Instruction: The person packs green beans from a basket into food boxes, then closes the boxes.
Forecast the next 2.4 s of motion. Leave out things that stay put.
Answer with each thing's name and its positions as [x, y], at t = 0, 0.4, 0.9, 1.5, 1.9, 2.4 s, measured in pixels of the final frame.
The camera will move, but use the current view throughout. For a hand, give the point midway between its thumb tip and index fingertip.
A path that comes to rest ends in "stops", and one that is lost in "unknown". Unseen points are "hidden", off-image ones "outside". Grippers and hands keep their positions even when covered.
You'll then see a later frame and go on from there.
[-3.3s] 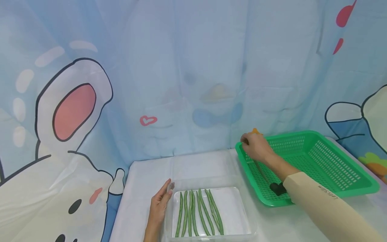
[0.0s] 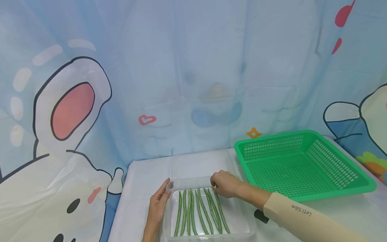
right hand: [226, 187] [222, 188] [217, 159] [225, 153] [229, 158] [228, 156]

